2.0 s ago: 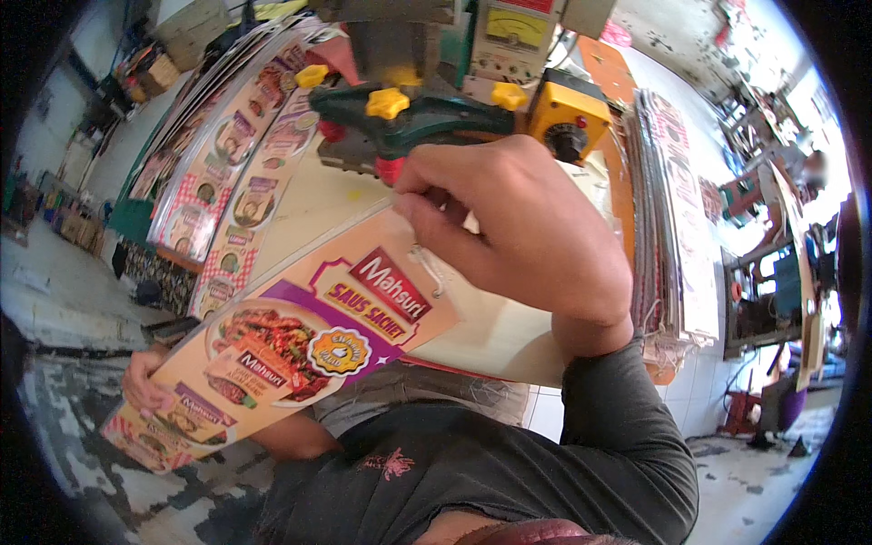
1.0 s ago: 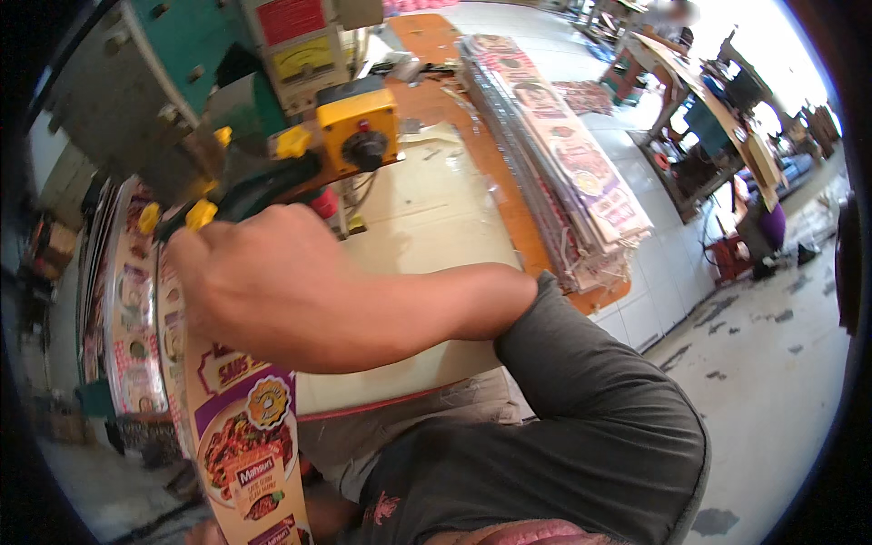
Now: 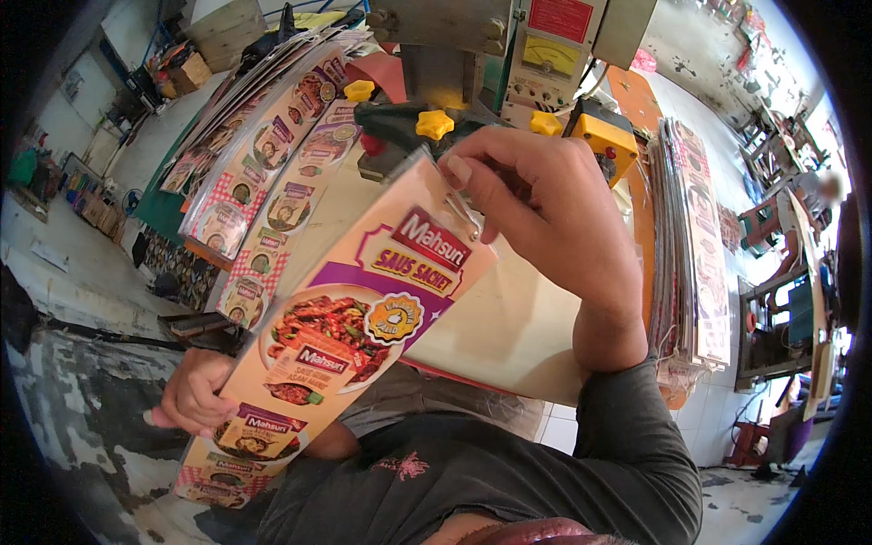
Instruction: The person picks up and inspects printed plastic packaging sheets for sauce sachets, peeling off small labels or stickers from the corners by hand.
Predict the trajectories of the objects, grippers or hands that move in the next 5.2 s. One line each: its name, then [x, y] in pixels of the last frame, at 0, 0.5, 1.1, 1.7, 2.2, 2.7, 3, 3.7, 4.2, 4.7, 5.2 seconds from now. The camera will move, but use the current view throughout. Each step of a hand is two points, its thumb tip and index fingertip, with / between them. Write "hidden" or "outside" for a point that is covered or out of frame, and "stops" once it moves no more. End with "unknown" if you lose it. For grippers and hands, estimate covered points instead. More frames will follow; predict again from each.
printed Mahsuri sauce sachet hanger sheet: [327, 343] [300, 339] [301, 336] [317, 354] [290, 340] [280, 361] [275, 357] [334, 380] [353, 377] [351, 374] [360, 382]
left hand: [154, 424]/[205, 435] [152, 406]/[192, 421] [151, 410]/[192, 428] [189, 436]/[252, 445] [177, 427]/[238, 433] [178, 379]/[242, 393] [178, 366]/[243, 384] [180, 398]/[243, 418] [193, 375]/[261, 411] [201, 353]/[268, 404] [204, 357]/[274, 410]
right hand: [468, 172]/[467, 171] [479, 225]/[490, 221] [484, 220]/[490, 212] [474, 210]/[478, 203] [450, 181]/[489, 149] [471, 289]/[454, 275] [470, 319]/[456, 321] [537, 211]/[552, 231] [684, 66]/[674, 83] [506, 269]/[522, 231] [480, 237]/[487, 228]

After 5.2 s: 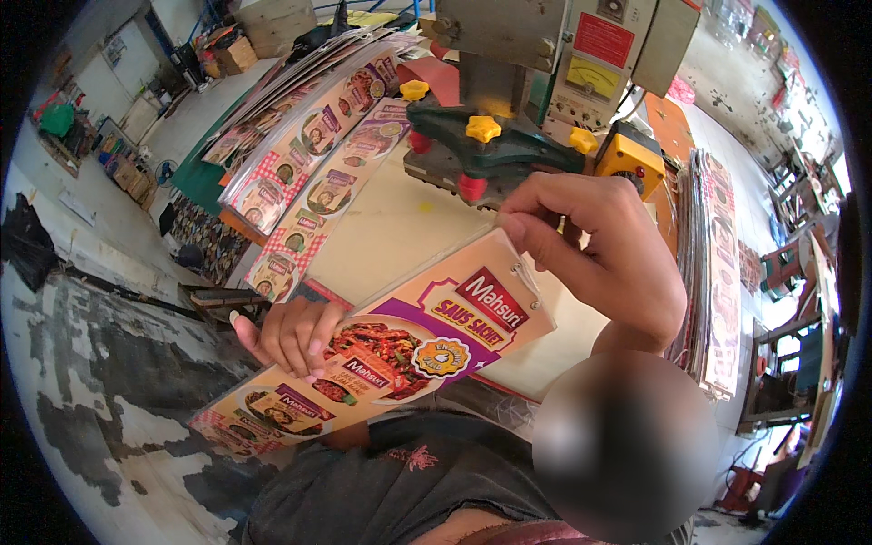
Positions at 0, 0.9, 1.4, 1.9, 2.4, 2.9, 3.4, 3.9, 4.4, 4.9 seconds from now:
printed Mahsuri sauce sachet hanger sheet: [379, 357] [340, 363] [361, 341] [392, 246] [245, 243] [281, 215] [308, 207] stops
left hand: [228, 311]/[287, 375] [220, 338]/[294, 388] [268, 309]/[294, 303] [338, 354]/[371, 287] [274, 263]/[295, 244] [316, 182]/[333, 178] [351, 155]/[364, 157] [248, 213]/[233, 207] [259, 218]/[239, 211] [250, 213]/[244, 220]
right hand: [516, 227]/[523, 222] [498, 204]/[507, 194] [526, 190]/[505, 182] [634, 126]/[603, 96] [596, 149]/[580, 131] [580, 209]/[577, 198] [581, 227]/[581, 202] [566, 227]/[571, 203] [558, 226]/[561, 202] [549, 231]/[558, 210]

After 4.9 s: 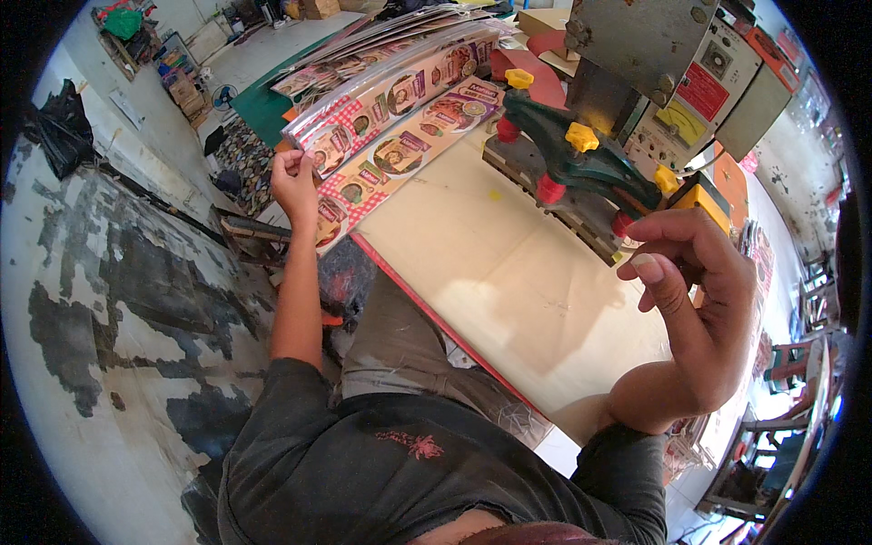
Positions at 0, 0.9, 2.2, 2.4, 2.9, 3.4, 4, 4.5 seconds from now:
printed Mahsuri sauce sachet hanger sheet: [401, 95] [401, 95] [401, 95] [401, 95] [397, 94] [405, 94] [361, 98] [350, 123]
left hand: [311, 151]/[303, 157] [307, 149]/[304, 151] [310, 148]/[306, 150] [314, 150]/[309, 152] [312, 154]/[310, 157] [331, 144]/[328, 137] [249, 189]/[250, 177] [228, 235]/[237, 220]
right hand: [640, 259]/[647, 241] [630, 252]/[639, 239] [629, 245]/[640, 234] [633, 247]/[641, 235] [635, 248]/[645, 237] [634, 249]/[644, 235] [629, 256]/[637, 233] [617, 256]/[628, 234]

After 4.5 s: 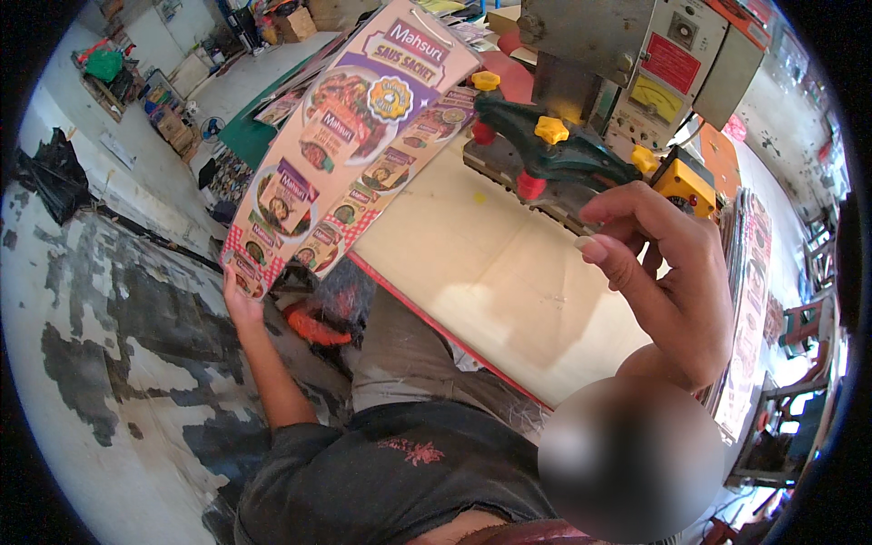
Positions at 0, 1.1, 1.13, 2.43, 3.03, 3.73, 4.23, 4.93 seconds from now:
printed Mahsuri sauce sachet hanger sheet: [327, 147] [418, 283] [418, 285] [383, 264] [300, 268] [461, 297] [450, 315] [442, 328]
left hand: [228, 266]/[235, 251] [239, 262]/[251, 254] [240, 263]/[252, 255] [223, 243]/[225, 234] [212, 196]/[205, 174] [464, 246]/[475, 220] [478, 252]/[485, 220] [501, 245]/[490, 211]
right hand: [591, 243]/[602, 220] [587, 299]/[563, 259] [593, 285]/[567, 251] [574, 324]/[573, 297] [549, 374]/[544, 330] [542, 423]/[544, 395] [502, 418]/[508, 399] [489, 327]/[495, 322]

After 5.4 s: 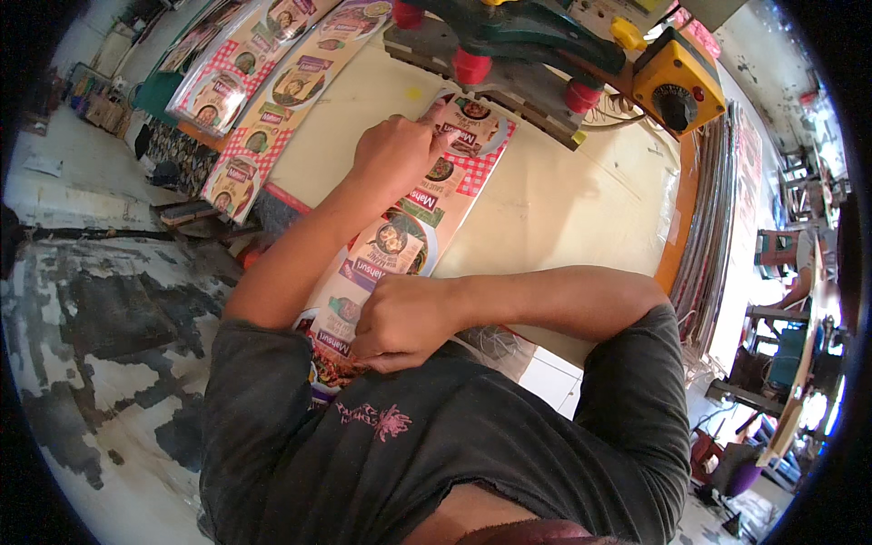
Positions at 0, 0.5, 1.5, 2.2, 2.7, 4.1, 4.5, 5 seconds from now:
printed Mahsuri sauce sachet hanger sheet: [388, 245] [380, 277] [377, 274] [377, 274] [376, 275] [374, 275] stops
left hand: [453, 140]/[438, 106] [457, 133]/[449, 97] [458, 135]/[431, 133] [461, 134]/[429, 138] [456, 129]/[435, 126] [458, 131]/[453, 107] [458, 132]/[436, 128] [457, 133]/[435, 129]
right hand: [377, 361]/[388, 342] [383, 249]/[389, 240] [384, 254]/[398, 245] stops

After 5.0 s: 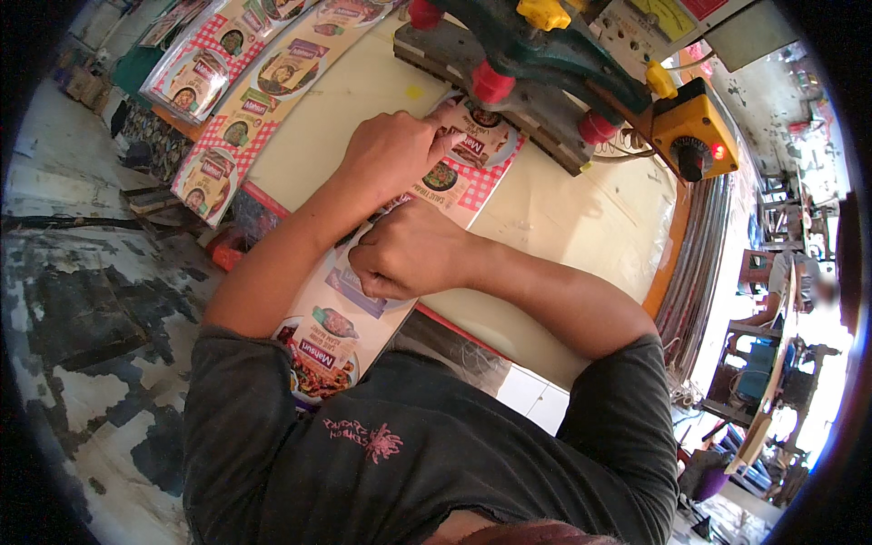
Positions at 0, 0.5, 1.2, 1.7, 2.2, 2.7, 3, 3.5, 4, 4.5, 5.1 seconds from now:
printed Mahsuri sauce sachet hanger sheet: [354, 289] [353, 290] [353, 287] [354, 289] [351, 289] [344, 263] [336, 258] [313, 251] [318, 245] stops
left hand: [457, 142]/[431, 134] [455, 141]/[419, 143] [456, 141]/[428, 135] [455, 142]/[448, 110] [448, 143]/[454, 105] [415, 179]/[444, 130] [378, 200]/[386, 174] [354, 215]/[378, 166] [352, 210]/[378, 167] [352, 208]/[374, 162] [347, 200]/[369, 162]
right hand: [372, 276]/[389, 265] [371, 274]/[388, 264] [372, 275]/[389, 264] [371, 275]/[388, 264] [372, 280]/[387, 269] [361, 252]/[378, 247] [372, 194]/[385, 187] [395, 169]/[403, 143] [401, 134]/[408, 142] [398, 128]/[401, 146] [396, 130]/[399, 147]

